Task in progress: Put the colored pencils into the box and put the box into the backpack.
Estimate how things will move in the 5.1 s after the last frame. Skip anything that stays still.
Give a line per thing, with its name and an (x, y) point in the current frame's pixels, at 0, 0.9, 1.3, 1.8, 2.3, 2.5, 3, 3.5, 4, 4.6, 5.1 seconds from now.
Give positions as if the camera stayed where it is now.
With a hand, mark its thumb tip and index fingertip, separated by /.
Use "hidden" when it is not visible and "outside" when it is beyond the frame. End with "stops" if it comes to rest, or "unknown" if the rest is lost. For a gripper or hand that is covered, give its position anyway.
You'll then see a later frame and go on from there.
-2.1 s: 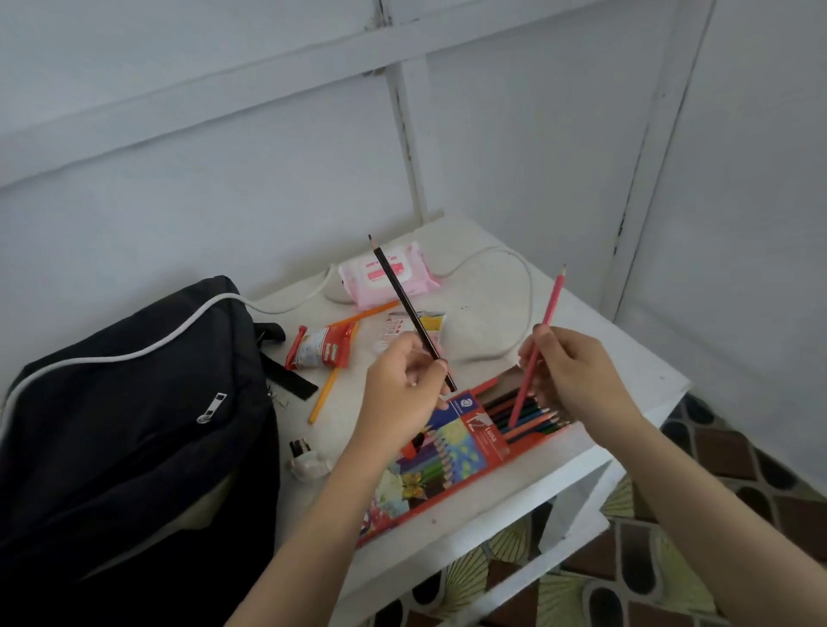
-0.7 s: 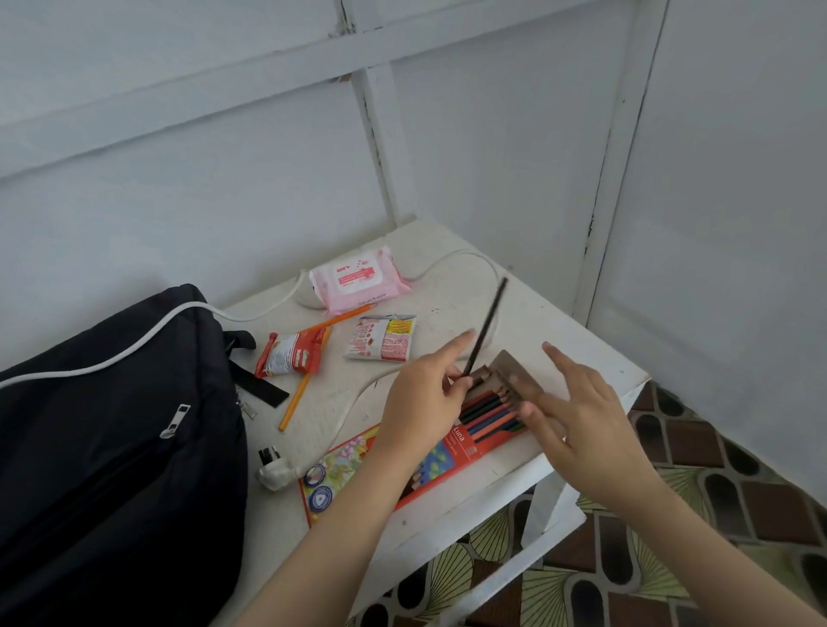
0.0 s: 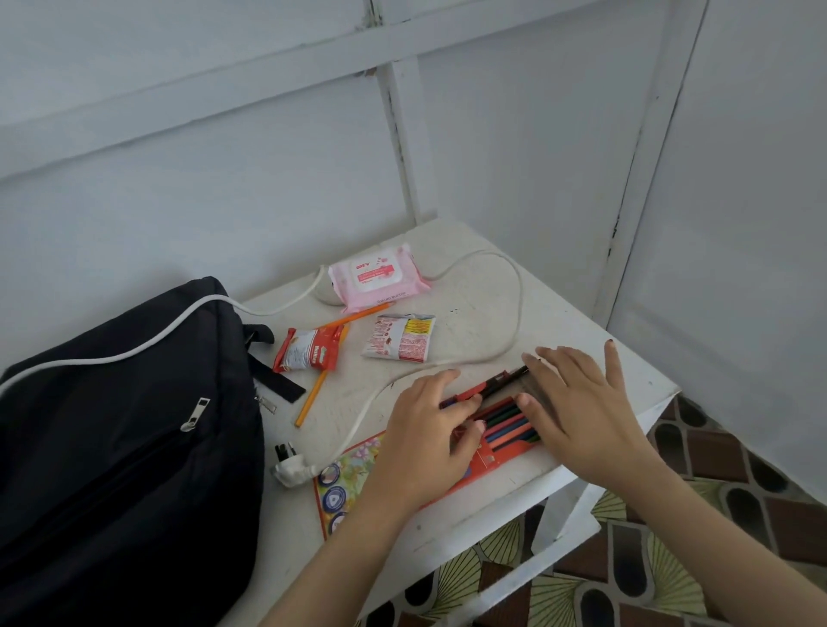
yellow colored pencil: (318, 384) (330, 369) (334, 362) (343, 368) (325, 347) (313, 340) (335, 324) (391, 318) (417, 338) (481, 329) (537, 377)
orange colored pencil: (353, 317) (353, 317) (347, 315) (357, 319) (360, 320) (360, 321) (409, 287) (536, 361) (536, 391) (513, 431) (513, 431)
left hand: (479, 418)/(476, 398) (344, 370)/(360, 347) (314, 408)/(332, 392) (324, 396)/(323, 403) (316, 353)/(311, 338) (303, 341)/(301, 324) (299, 342)/(298, 336) (378, 354)/(392, 356) (456, 380)/(461, 366) (499, 387)/(488, 354) (504, 405)/(506, 381)
right hand: (520, 388)/(528, 367) (440, 310)/(428, 293) (397, 310)/(374, 305) (401, 290)/(395, 294) (403, 299)/(398, 297) (403, 298)/(398, 302) (456, 248)/(457, 250) (576, 281)/(572, 285) (581, 331)/(592, 336) (549, 421)/(527, 412) (569, 403)/(545, 374)

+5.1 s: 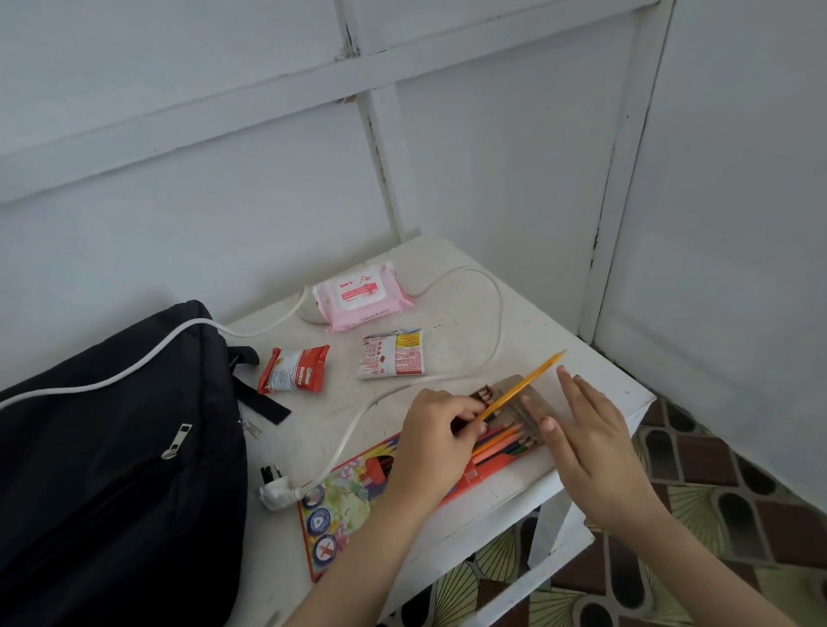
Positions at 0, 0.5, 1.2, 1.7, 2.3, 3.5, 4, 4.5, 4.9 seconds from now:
yellow colored pencil: (517, 389) (501, 405) (490, 421) (487, 421) (487, 421) hidden hidden hidden hidden
red colored pencil box: (394, 478) (394, 478) (394, 478) (418, 479) (428, 497) (411, 503) (406, 501) (401, 506) (416, 509)
left hand: (485, 419)/(487, 395) (480, 449)/(476, 416) (473, 460)/(476, 411) (489, 477)/(473, 424) (482, 535)/(464, 436) (470, 540)/(452, 451) (460, 544)/(421, 435) (460, 551)/(425, 440) (423, 574)/(404, 471)
right hand: (547, 415)/(524, 387) (548, 410)/(543, 366) (525, 433)/(516, 389) (526, 430)/(510, 393) (521, 466)/(500, 436) (485, 530)/(454, 420) (497, 517)/(457, 420) (464, 554)/(434, 418) (479, 542)/(444, 440)

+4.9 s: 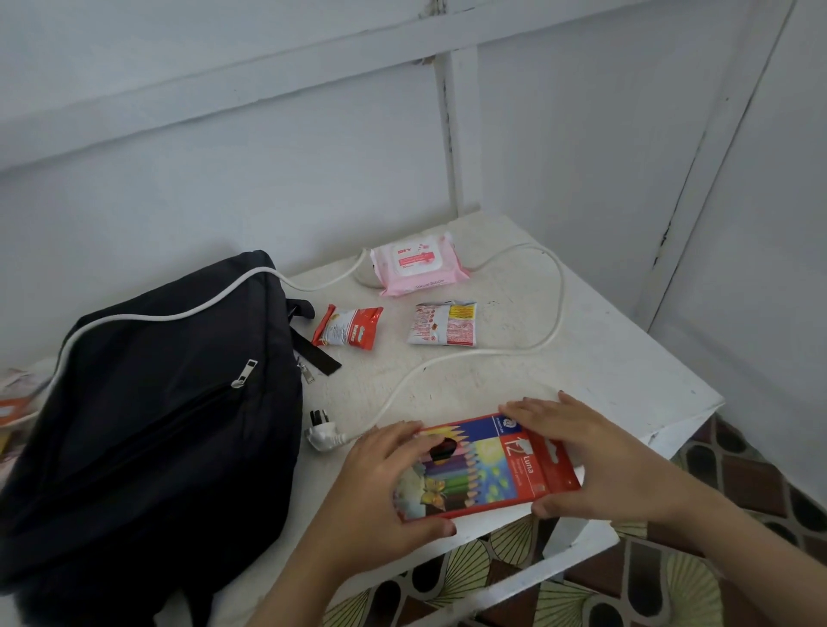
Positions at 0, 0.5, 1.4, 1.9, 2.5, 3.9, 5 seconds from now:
red colored pencil box: (463, 469) (431, 452) (372, 417) (370, 415) (375, 412) (224, 406) (210, 353)
black backpack: (160, 427) (160, 427) outside outside outside outside outside
left hand: (462, 531)/(451, 433) (432, 513)/(416, 404) (87, 434)/(116, 422) (122, 400)/(112, 360) (134, 388)/(146, 360) (90, 316)/(111, 277) (88, 329)/(97, 286)
right hand: (521, 512)/(496, 409) (456, 517)/(429, 401) (326, 484)/(399, 417) (327, 478)/(386, 417) (322, 470)/(388, 424) (127, 485)/(212, 405) (144, 389)/(174, 343)

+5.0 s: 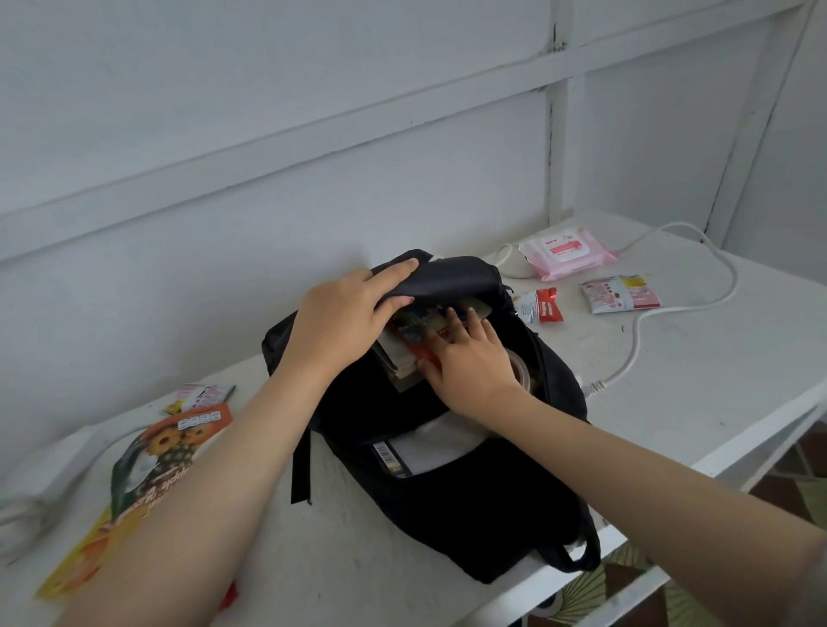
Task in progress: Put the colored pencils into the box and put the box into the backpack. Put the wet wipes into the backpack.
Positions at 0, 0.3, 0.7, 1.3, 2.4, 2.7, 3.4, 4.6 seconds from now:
red colored pencil box: (421, 336) (424, 342) (439, 331) (455, 341) stops
black backpack: (433, 414) (431, 415) (432, 412) (439, 386) (441, 356) (443, 369) (431, 409) (427, 411)
pink wet wipes pack: (566, 252) (566, 252) (566, 252) (566, 252) (544, 248) (566, 244) (463, 384) (366, 411)
left hand: (405, 293)/(409, 256) (404, 295)/(408, 260) (405, 298)/(408, 260) (487, 303)/(468, 266) (470, 322)/(465, 265) (422, 373)/(423, 300) (333, 374)/(329, 330) (319, 340)/(320, 298)
right hand: (419, 356)/(424, 318) (422, 356)/(430, 314) (420, 368)/(432, 324) (574, 289)/(569, 266) (546, 269)/(557, 237) (560, 264)/(588, 238) (474, 439)/(474, 367) (380, 440)/(362, 410)

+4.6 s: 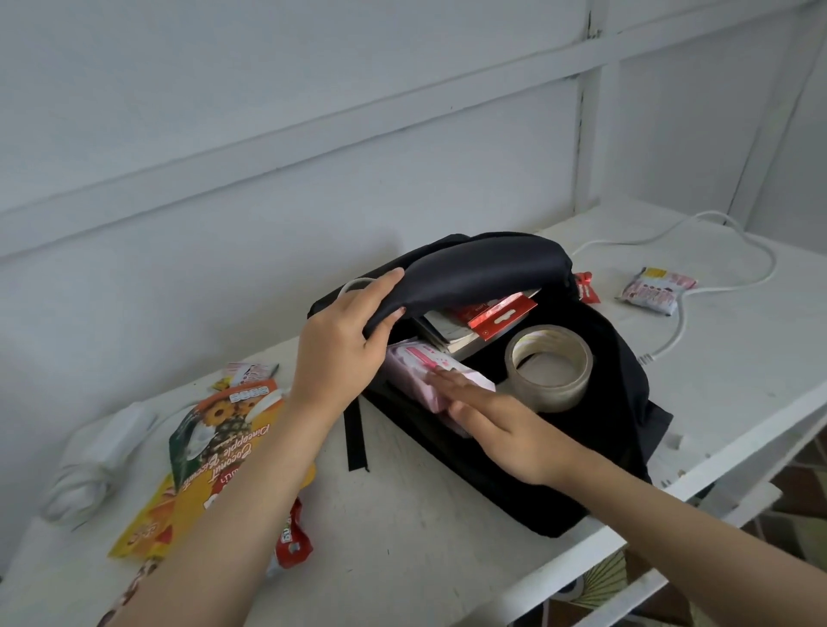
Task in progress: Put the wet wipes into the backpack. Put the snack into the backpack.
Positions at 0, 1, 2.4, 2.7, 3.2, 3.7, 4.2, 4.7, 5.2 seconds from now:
black backpack: (498, 375) (506, 363) (474, 374) (474, 374) (474, 374) (474, 374) (465, 381) (481, 352) (502, 373)
pink wet wipes pack: (433, 378) (392, 338) hidden hidden hidden hidden hidden (401, 333) hidden
yellow Pina biscuit pouch: (220, 452) (220, 452) (230, 464) (212, 475) (189, 495) (349, 404) (563, 344) (559, 427) (449, 363)
left hand: (394, 307)/(393, 267) (390, 289)/(393, 249) (175, 499)/(167, 482) (157, 516)/(149, 475) (79, 590)/(81, 511) (276, 431)/(279, 358) (453, 397)/(471, 386) (390, 305)/(411, 261) (393, 309)/(420, 278)
right hand: (450, 403)/(425, 378) (381, 359)/(367, 333) (296, 488)/(268, 459) (254, 487)/(229, 469) (206, 475)/(202, 440) (371, 407)/(366, 365) (601, 336)/(602, 293) (578, 389)/(557, 354) (468, 321)/(451, 296)

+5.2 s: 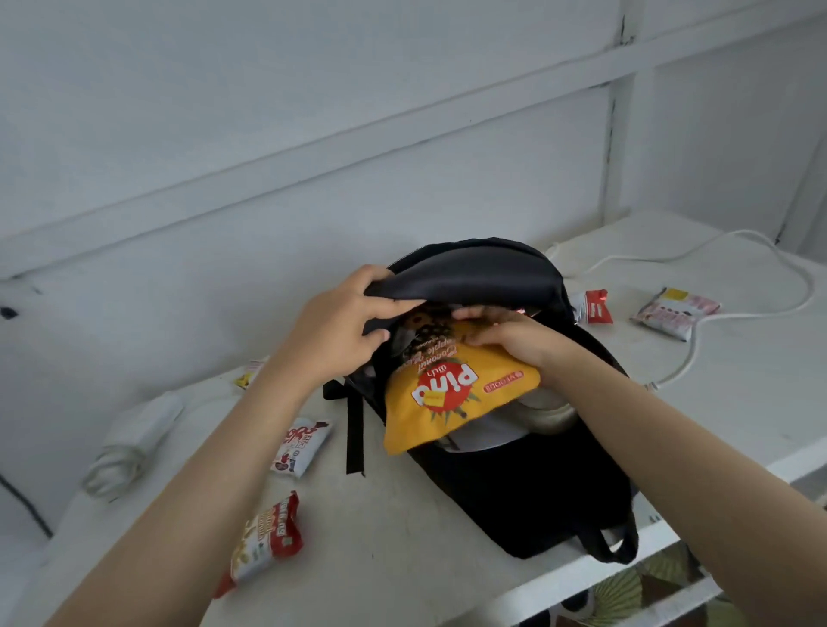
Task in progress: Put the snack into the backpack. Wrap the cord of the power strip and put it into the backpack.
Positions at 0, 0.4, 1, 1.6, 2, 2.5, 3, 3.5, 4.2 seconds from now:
black backpack: (491, 394) (495, 393) (500, 391) (496, 392) (495, 407) (481, 403) (473, 397) (485, 356) (485, 356)
yellow Pina biscuit pouch: (446, 378) (451, 375) (432, 355) (409, 335) (427, 349) hidden hidden hidden hidden
white power strip with cord: (132, 446) (132, 446) (132, 446) (132, 446) (132, 446) (132, 446) (132, 446) (132, 446) (151, 430)
left hand: (387, 326)/(415, 297) (388, 325)/(426, 290) (388, 311)/(426, 272) (391, 304)/(428, 262) (404, 347)/(439, 319) (374, 352)/(344, 341) (436, 474)/(441, 456) (224, 538)/(216, 505) (141, 454)/(75, 428)
right hand: (462, 340)/(447, 315) (490, 385)/(472, 349) (457, 358)/(453, 332) (405, 342)/(404, 316) (473, 340)/(461, 336) (530, 282)/(529, 261) (564, 386)/(552, 379) (294, 441)/(266, 410) (271, 446)/(264, 429)

